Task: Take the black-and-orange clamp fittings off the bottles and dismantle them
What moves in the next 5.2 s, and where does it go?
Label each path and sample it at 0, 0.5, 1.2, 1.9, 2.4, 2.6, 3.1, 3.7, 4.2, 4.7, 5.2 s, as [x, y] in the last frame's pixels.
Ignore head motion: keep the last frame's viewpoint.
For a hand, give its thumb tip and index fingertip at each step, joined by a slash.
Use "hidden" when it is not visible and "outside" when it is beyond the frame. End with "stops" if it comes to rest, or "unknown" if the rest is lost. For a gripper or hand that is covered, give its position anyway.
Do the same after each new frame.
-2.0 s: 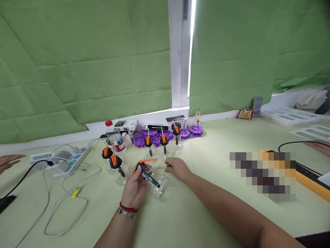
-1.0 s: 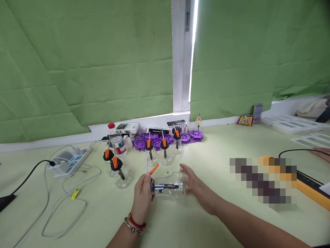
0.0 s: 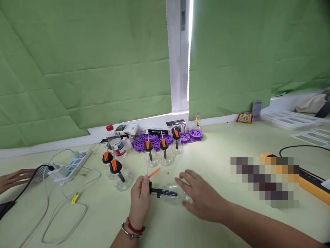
clear plastic bottle: [179, 194] [201, 149] [200, 146] stops
black-and-orange spray fitting: [153, 189] [151, 186] [150, 200] [118, 201] stops
clear plastic bottle: [165, 157] [165, 157] [167, 155] [169, 222] [160, 221] [159, 221] [157, 221] [161, 215] [162, 213] [157, 206] [155, 217]
black-and-orange spray fitting: [163, 145] [163, 145] [163, 145] [157, 193] [150, 188] [150, 189] [149, 188] [149, 189] [149, 198] [149, 199] [130, 198]
clear plastic bottle: [177, 147] [177, 147] [177, 147] [177, 147] [177, 147] [177, 147] [177, 147] [177, 147] [177, 147] [175, 147] [169, 208]
black-and-orange spray fitting: [176, 135] [176, 135] [176, 135] [176, 135] [176, 135] [176, 135] [176, 135] [176, 135] [176, 135] [175, 136] [153, 192]
left hand: [150, 177]/[151, 188] [147, 174]/[147, 183] [149, 179]/[143, 174] [162, 193]/[161, 181] [155, 185]/[155, 177] [155, 184]/[155, 177] [154, 184]/[155, 178] [155, 181]/[154, 185] [145, 187]/[149, 186] [154, 189]/[155, 201] [162, 191]/[155, 174]
right hand: [185, 205]/[173, 184] [198, 151]/[203, 145] [165, 158]/[168, 148] [174, 160]/[179, 172] [168, 164]/[169, 170] [166, 166]/[168, 170] [166, 168]/[167, 170] [168, 169]/[167, 171] [173, 154]/[174, 152] [174, 147]/[178, 142] [168, 201]/[167, 194]

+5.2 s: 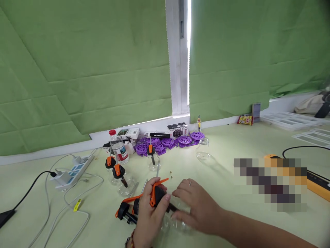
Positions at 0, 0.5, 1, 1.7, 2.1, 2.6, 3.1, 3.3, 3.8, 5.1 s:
clear plastic bottle: [177, 212] [174, 233] [172, 234] [168, 233] [147, 220] [158, 182] [179, 191] [181, 196] [187, 192] [201, 182]
black-and-orange spray fitting: [159, 196] [160, 201] [159, 201] [155, 197] [143, 188] [136, 177] [156, 191] [156, 190] [161, 189] [184, 175]
left hand: [167, 195]/[159, 178] [167, 207]/[167, 188] [166, 206]/[167, 188] [160, 199]/[163, 184] [141, 177]/[150, 175] [138, 173]/[136, 167] [156, 191]/[153, 178] [152, 189]/[154, 180] [159, 188]/[161, 179] [165, 180]/[168, 165]
right hand: [174, 206]/[172, 198] [173, 168]/[173, 172] [172, 163]/[174, 172] [173, 171]/[173, 169] [171, 166]/[172, 164] [174, 174]/[173, 173] [185, 171]/[174, 182] [193, 210]/[182, 185] [194, 216]/[182, 188] [192, 189]/[188, 170]

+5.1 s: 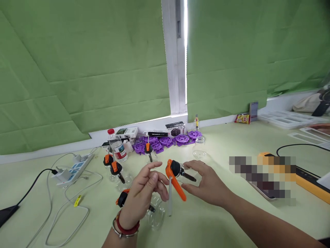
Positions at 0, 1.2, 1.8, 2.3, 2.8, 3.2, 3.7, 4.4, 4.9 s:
clear plastic bottle: [156, 213] [156, 213] [157, 201] [176, 203] [181, 197] [177, 193] [184, 205] [193, 178] [189, 151]
black-and-orange spray fitting: [139, 198] [139, 198] [145, 198] [157, 195] [163, 193] [158, 190] [159, 200] [152, 187] [153, 192]
clear plastic bottle: [192, 178] [196, 155] stops
black-and-orange spray fitting: [175, 171] [98, 235] [104, 201] [104, 219] stops
left hand: [158, 176]/[162, 162] [103, 219]/[94, 240] [126, 198]/[122, 193] [160, 197]/[164, 189] [159, 192]/[163, 189] [157, 185]/[163, 188] [163, 182]/[165, 191] [158, 180]/[154, 191] [156, 190]/[152, 193]
right hand: [185, 185]/[182, 167] [190, 158]/[199, 146] [163, 211]/[163, 186] [197, 204]/[181, 187] [192, 185]/[177, 181] [192, 195]/[181, 176] [196, 218]/[191, 226] [194, 182]/[193, 169] [194, 158]/[204, 146]

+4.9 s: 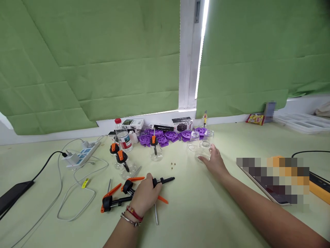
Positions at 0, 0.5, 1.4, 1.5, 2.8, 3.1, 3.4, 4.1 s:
clear plastic bottle: [195, 147] [192, 141] stops
black-and-orange spray fitting: [156, 183] [151, 182] hidden hidden hidden hidden [151, 178] [151, 178]
clear plastic bottle: [156, 152] [156, 151] [180, 189] [182, 190] [181, 190] [183, 184] [216, 172] [214, 151]
black-and-orange spray fitting: [154, 141] [154, 141] [155, 182] [157, 182] [161, 183] [157, 181] [155, 180] [159, 185]
left hand: [159, 182]/[155, 184] [152, 178]/[147, 178] [159, 177]/[156, 170] [158, 177]/[158, 171] [160, 178]/[162, 173] [156, 174]/[159, 176] [151, 171]/[154, 176] [158, 174]/[160, 179]
right hand: [200, 155]/[211, 143] [154, 158]/[161, 142] [183, 174]/[175, 176] [184, 177]/[176, 179] [185, 204]/[177, 174] [189, 188]/[182, 176] [209, 172]/[213, 163] [212, 149]/[221, 142]

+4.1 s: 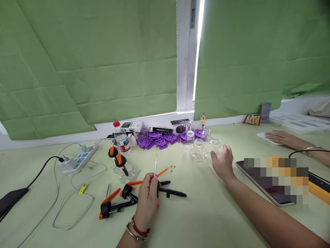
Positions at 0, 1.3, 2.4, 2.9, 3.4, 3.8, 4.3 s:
black-and-orange spray fitting: [159, 189] [162, 198] [159, 198] [134, 195] [137, 196] stops
clear plastic bottle: [127, 174] [127, 174] [127, 174] [127, 174] [127, 174] [129, 172] [132, 165]
left hand: [157, 177]/[160, 183] [165, 186]/[167, 195] [161, 183]/[163, 191] [133, 182]/[133, 190] [127, 178]/[124, 179] [127, 159]/[121, 153] [130, 156]/[122, 145]
right hand: [211, 151]/[219, 143] [171, 170]/[175, 178] [175, 169]/[175, 167] [176, 170]/[172, 171] [180, 168]/[176, 167] [179, 171]/[175, 171] [176, 170]/[174, 173]

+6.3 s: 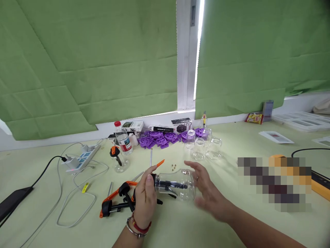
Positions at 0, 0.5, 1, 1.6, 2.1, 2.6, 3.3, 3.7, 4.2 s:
clear plastic bottle: [178, 185] [188, 199] [185, 189] [210, 163] [216, 158] [217, 150] stops
black-and-orange spray fitting: [155, 181] [164, 187] [161, 183] [143, 171] [145, 173] [146, 172] [146, 190] stops
left hand: [152, 177]/[158, 167] [159, 183]/[164, 171] [159, 173]/[160, 165] [143, 167]/[143, 166] [147, 169]/[144, 164] [149, 169]/[145, 165] [150, 180]/[151, 182] [127, 162]/[120, 159] [120, 152]/[114, 147]
right hand: [194, 194]/[186, 171] [193, 182]/[179, 184] [189, 202]/[186, 206] [206, 165]/[211, 156] [213, 162]/[219, 154] [214, 155]/[222, 149] [162, 200]/[157, 192] [159, 194]/[160, 197] [161, 195]/[158, 192]

